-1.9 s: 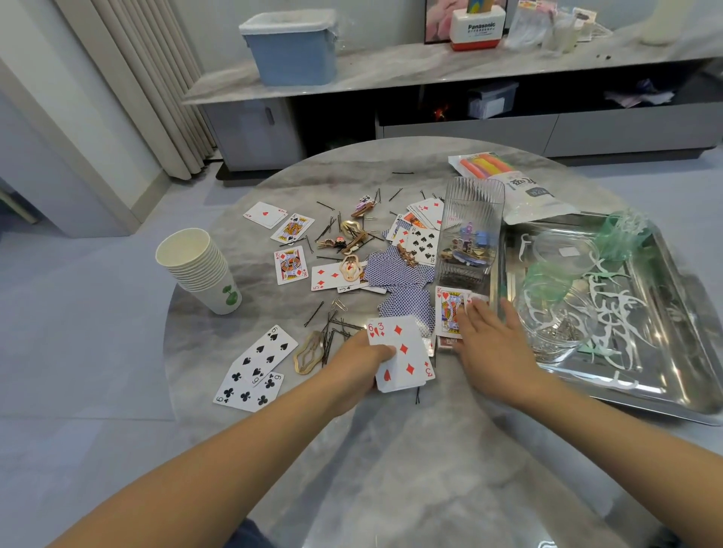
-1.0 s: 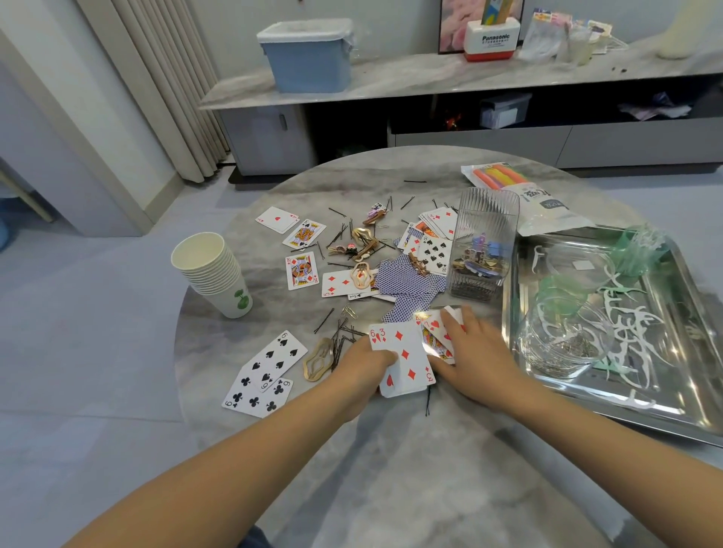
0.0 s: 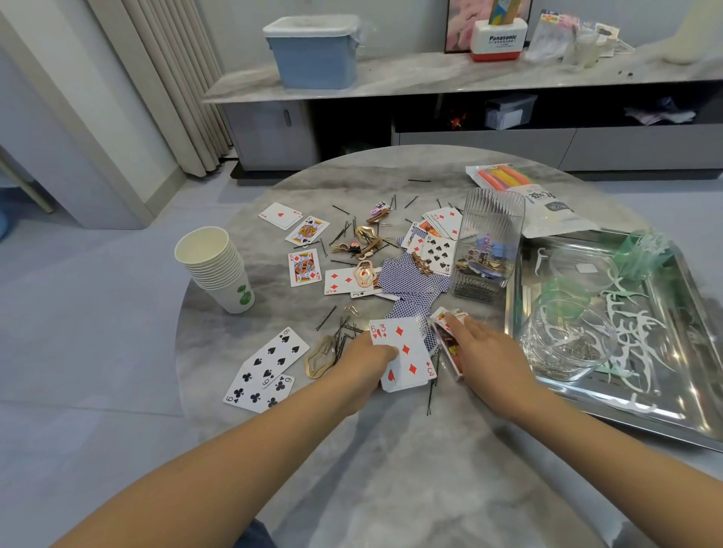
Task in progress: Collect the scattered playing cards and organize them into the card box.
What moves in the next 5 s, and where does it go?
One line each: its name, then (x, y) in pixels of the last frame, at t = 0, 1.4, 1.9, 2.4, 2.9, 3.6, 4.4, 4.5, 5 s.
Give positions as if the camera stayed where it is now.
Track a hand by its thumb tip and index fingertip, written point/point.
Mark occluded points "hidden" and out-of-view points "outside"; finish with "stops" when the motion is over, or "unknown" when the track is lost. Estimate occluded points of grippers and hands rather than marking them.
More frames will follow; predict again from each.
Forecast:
stack of playing cards: (402, 354) (389, 387) (356, 315) (347, 306) (357, 310) (354, 319) (346, 308) stops
bunch of cards with three of hearts: hidden hidden (400, 359) (388, 357) (400, 360) (400, 360) (403, 362) (400, 361) (415, 322)
four of spades card: hidden hidden hidden hidden (398, 312) (354, 319) hidden hidden hidden
left hand: (391, 350)/(394, 336) (392, 385)/(386, 363) (355, 302)/(360, 306) (346, 294)/(357, 294) (388, 309)/(378, 303) (365, 309)/(365, 302) (353, 301)/(352, 293) (356, 303)/(354, 295) (350, 303)/(354, 292)
right hand: (461, 367)/(449, 317) (393, 379)/(396, 374) (406, 326)/(400, 302) (403, 347)/(400, 332) (393, 279)/(393, 286) (417, 328)/(421, 337) (399, 370)/(414, 319) (394, 374)/(411, 321) (425, 318)/(429, 306)

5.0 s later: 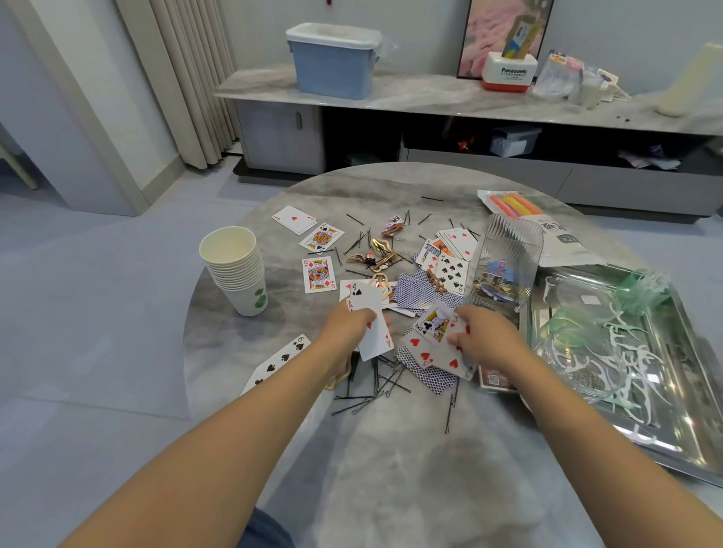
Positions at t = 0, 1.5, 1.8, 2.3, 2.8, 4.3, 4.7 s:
stack of playing cards: (367, 320) (389, 324) (382, 322) (370, 331) (368, 329) (373, 328) (375, 328)
bunch of cards with three of hearts: (438, 340) (403, 326) hidden hidden hidden hidden hidden
bunch of blue-backed cards: (427, 373) (427, 373) (427, 373) (421, 348) (418, 348) hidden hidden
bunch of blue-backed cards: (425, 292) (425, 292) (425, 292) (425, 292) (425, 292) (414, 291) (411, 307)
left hand: (370, 315)/(373, 304) (399, 316)/(400, 308) (389, 319)/(401, 313) (384, 305)/(397, 312) (382, 305)/(395, 311) (373, 296)/(392, 306) (374, 296)/(394, 305)
right hand: (445, 337)/(448, 324) (422, 318)/(423, 311) (430, 319)/(425, 304) (406, 372)/(442, 330) (407, 371)/(435, 330) (411, 316)/(416, 276) (435, 341)/(432, 323)

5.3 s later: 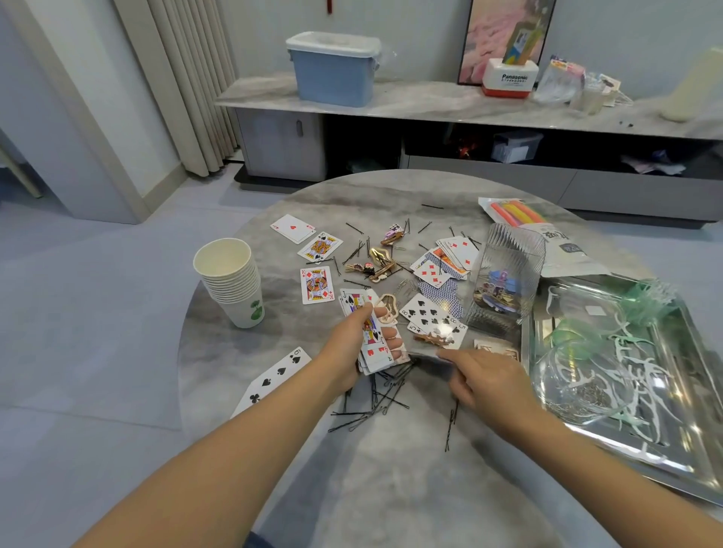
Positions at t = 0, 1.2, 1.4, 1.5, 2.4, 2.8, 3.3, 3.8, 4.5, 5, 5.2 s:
stack of playing cards: (373, 337) (417, 364) (413, 356) (412, 355) (374, 345) (323, 312) (330, 312) (377, 335) (423, 366) (423, 365) (436, 382)
nine of hearts card: hidden (452, 427) (452, 427) (452, 427) (409, 334) hidden hidden hidden hidden hidden hidden
left hand: (371, 306)/(391, 314) (432, 360)/(440, 350) (432, 364)/(435, 340) (436, 364)/(434, 336) (403, 318)/(404, 323) (323, 300)/(335, 298) (330, 301)/(340, 299) (404, 301)/(413, 312) (433, 360)/(452, 335) (445, 354)/(453, 337) (459, 385)/(455, 363)
right hand: (458, 365)/(442, 356) (439, 353)/(433, 324) (455, 345)/(436, 320) (458, 351)/(434, 336) (418, 328)/(419, 330) (373, 323)/(401, 326) (370, 327)/(393, 330) (414, 318)/(410, 331) (450, 352)/(422, 364) (461, 346)/(440, 361) (453, 366)/(445, 361)

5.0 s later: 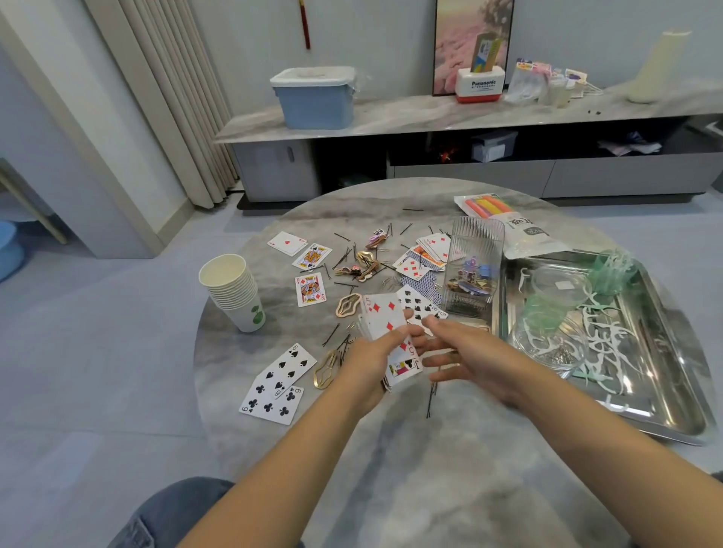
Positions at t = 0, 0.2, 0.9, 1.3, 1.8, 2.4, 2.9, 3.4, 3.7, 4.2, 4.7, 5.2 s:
stack of playing cards: (392, 339) (406, 353) (412, 360) (402, 363) (391, 362) (356, 369) (354, 380) (358, 379) (374, 379) (413, 352) (432, 343) (458, 330)
bunch of black six cards: (277, 384) (277, 384) (277, 384) (277, 384) (277, 384) (284, 386) (286, 406) (282, 415) (323, 382) hidden hidden hidden
left hand: (409, 328)/(415, 313) (425, 354)/(423, 337) (402, 369)/(409, 345) (396, 339)/(406, 345) (375, 331)/(389, 330) (295, 385)/(294, 352) (287, 429)/(281, 374) (285, 424)/(284, 396) (328, 378)/(334, 368) (402, 358)/(406, 341) (397, 338)/(412, 328) (420, 311)/(401, 286)
right hand: (421, 319)/(405, 334) (418, 338)/(410, 334) (418, 363)/(414, 354) (405, 361)/(403, 347) (399, 355)/(390, 344) (361, 360)/(356, 357) (361, 370)/(358, 369) (365, 370)/(363, 370) (380, 369)/(374, 370) (420, 341)/(416, 341) (441, 338)/(435, 328) (466, 323)/(461, 322)

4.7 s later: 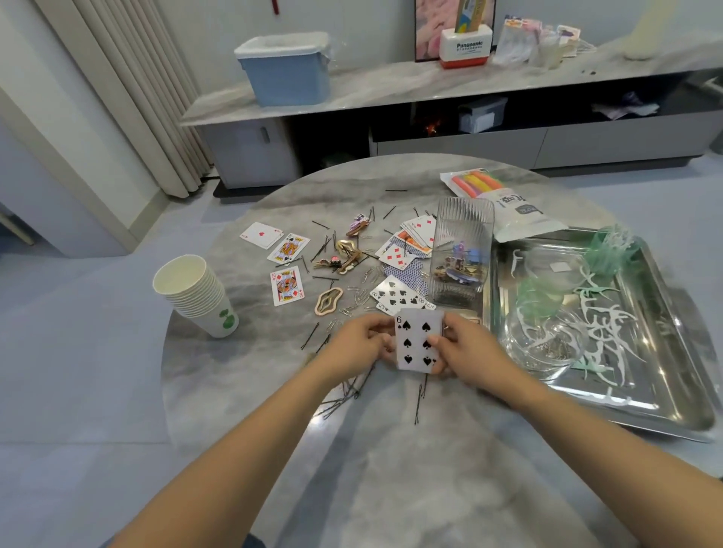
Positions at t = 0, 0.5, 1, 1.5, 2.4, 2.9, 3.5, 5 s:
stack of playing cards: (419, 340) (447, 325) (460, 320) (447, 329) (446, 329) (452, 323) (443, 314) (334, 281)
diamond face card: (287, 285) (287, 285) (287, 285) (287, 285) (287, 285) (287, 285) (287, 285) (335, 281)
eight of spades with other black cards: (399, 296) (403, 301) (409, 306) (410, 322) hidden hidden hidden hidden
blue-backed diamond card: hidden (412, 278) (412, 278) (412, 278) (407, 297) (406, 294) (434, 303) hidden
left hand: (382, 336)/(398, 324) (407, 303)/(386, 276) (407, 306)/(385, 288) (403, 309)/(408, 301) (414, 290)/(381, 270) (413, 278)/(397, 278) (423, 320)/(434, 304) (331, 271)/(318, 270)
right hand: (428, 336)/(422, 324) (456, 317)/(451, 316) (469, 310)/(465, 311) (456, 318)/(445, 313) (452, 318)/(448, 316) (457, 311)/(453, 307) (447, 302)/(444, 312) (339, 267)/(338, 271)

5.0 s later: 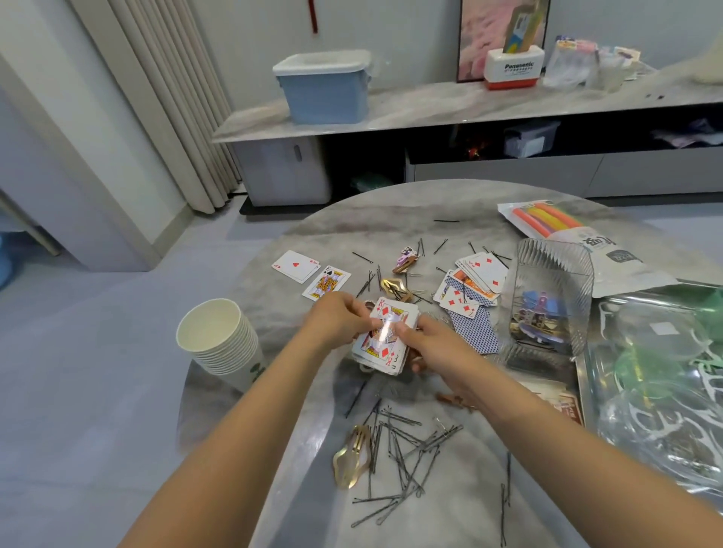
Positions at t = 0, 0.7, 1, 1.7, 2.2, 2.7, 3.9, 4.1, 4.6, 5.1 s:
stack of playing cards: (385, 337) (392, 312) (387, 308) (381, 309) (390, 308) (398, 321) (472, 457) (479, 471) (482, 462) (501, 442)
left hand: (381, 323)/(366, 322) (326, 294)/(323, 287) (338, 290)/(308, 281) (313, 273)/(308, 275) (325, 277)/(288, 276) (331, 289)/(300, 280) (456, 457)/(466, 441) (454, 467)/(471, 437) (499, 467)/(477, 408) (481, 381)/(503, 393)
right hand: (393, 321)/(389, 323) (399, 298)/(397, 298) (394, 292)/(393, 294) (388, 296)/(386, 295) (395, 294)/(395, 295) (405, 306)/(401, 301) (475, 465)/(470, 428) (481, 483)/(479, 456) (483, 473)/(479, 428) (505, 435)/(512, 415)

